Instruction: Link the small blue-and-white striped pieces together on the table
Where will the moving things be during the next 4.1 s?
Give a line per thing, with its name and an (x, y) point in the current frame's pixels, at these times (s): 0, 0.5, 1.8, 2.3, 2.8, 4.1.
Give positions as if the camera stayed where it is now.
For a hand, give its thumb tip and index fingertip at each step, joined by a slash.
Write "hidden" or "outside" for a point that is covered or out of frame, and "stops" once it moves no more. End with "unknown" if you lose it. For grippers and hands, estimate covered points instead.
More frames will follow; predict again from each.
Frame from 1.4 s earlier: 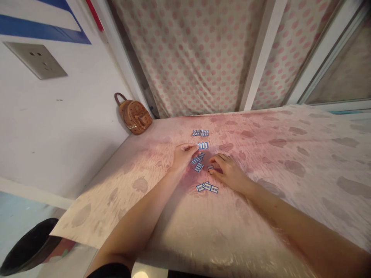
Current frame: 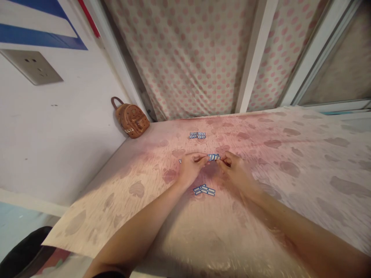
blue-and-white striped piece: (214, 157) (213, 158) (209, 154) (213, 158) (210, 155) (195, 146)
long blue-and-white strip: (208, 190) (208, 190) (213, 163) (217, 160) (215, 156) (208, 156)
left hand: (211, 156)/(211, 159) (212, 158)/(212, 160) (205, 155)/(205, 156) (212, 158)/(213, 159) (208, 155)/(208, 156) (192, 147)/(193, 149)
right hand: (218, 161)/(221, 165) (218, 161)/(221, 165) (219, 162)/(213, 164) (222, 158)/(225, 163) (223, 157)/(225, 159) (211, 157)/(210, 164)

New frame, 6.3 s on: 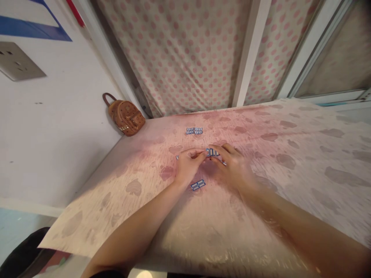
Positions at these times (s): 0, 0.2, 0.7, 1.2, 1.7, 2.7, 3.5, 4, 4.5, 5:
blue-and-white striped piece: (211, 152) (212, 153) (211, 153) (211, 152) (212, 153) (213, 154) (195, 143) (192, 139) (191, 135) (191, 135)
long blue-and-white strip: (219, 158) (219, 157) (219, 159) (218, 160) hidden hidden (226, 166) (219, 162) stops
left hand: (208, 151)/(210, 152) (208, 151)/(209, 152) (208, 151)/(209, 152) (211, 157)/(212, 146) (213, 156)/(212, 148) (213, 154)/(211, 156) (189, 142)/(190, 144) unknown
right hand: (215, 156)/(210, 147) (214, 156)/(210, 149) (218, 151)/(218, 162) (218, 151)/(221, 162) (218, 151)/(219, 161) (214, 153)/(218, 160) (219, 150)/(219, 157) (221, 158)/(222, 164) (223, 158)/(223, 166) (225, 155)/(225, 165)

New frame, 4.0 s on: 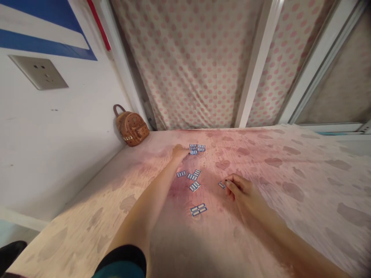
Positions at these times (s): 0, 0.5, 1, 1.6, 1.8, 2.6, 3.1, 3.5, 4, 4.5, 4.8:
blue-and-white striped piece: (181, 174) (181, 174) (187, 177) (205, 181) (219, 197) (219, 197) (223, 190) (224, 191) (221, 188) (191, 167) (215, 192)
blue-and-white striped piece: (195, 186) (195, 186) (195, 186) (195, 186) (195, 187) (194, 188) (213, 182) (214, 184) (212, 181) hidden hidden
right hand: (225, 181)/(225, 188) (226, 181)/(226, 190) (228, 178)/(228, 189) (223, 182)/(222, 185) (218, 187)/(216, 189) (221, 190)/(221, 195) (223, 185)/(226, 193) (224, 186)/(228, 193) (230, 182)/(229, 185) (227, 185)/(227, 186) (219, 186)/(217, 186)

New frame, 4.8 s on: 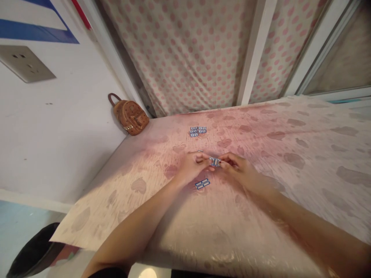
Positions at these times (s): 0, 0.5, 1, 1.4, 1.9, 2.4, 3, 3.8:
blue-and-white striped piece: (215, 162) (219, 162) (221, 160) (223, 165) (221, 165) (219, 160) stops
blue-and-white striped piece: (194, 158) (194, 158) (201, 156) (220, 159) (218, 160) (217, 158) hidden hidden
left hand: (215, 159)/(212, 162) (190, 157)/(188, 155) (200, 155)/(197, 155) (222, 163)/(216, 163) (219, 162)/(216, 162) (218, 160)/(214, 160) (218, 158)/(216, 162) (220, 160)/(218, 164)

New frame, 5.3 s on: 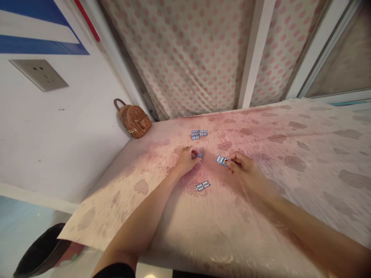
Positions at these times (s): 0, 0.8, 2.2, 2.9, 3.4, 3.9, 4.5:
blue-and-white striped piece: (199, 155) (207, 155) (215, 161) (215, 160) hidden hidden hidden
left hand: (199, 159)/(199, 155) (212, 158)/(210, 159) (221, 164)/(218, 161) (220, 162)/(209, 163) (218, 166)/(215, 166) (221, 165)/(213, 168) (219, 162)/(217, 164)

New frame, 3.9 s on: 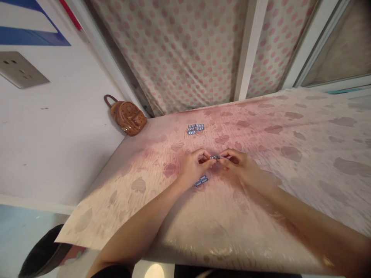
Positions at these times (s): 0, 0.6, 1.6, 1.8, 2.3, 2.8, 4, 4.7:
left hand: (218, 160)/(211, 163) (216, 156)/(214, 159) (214, 153)/(215, 158) (214, 153)/(215, 158) (213, 151)/(214, 162) (216, 154)/(215, 163) (208, 157)/(217, 155) (215, 157)/(213, 158)

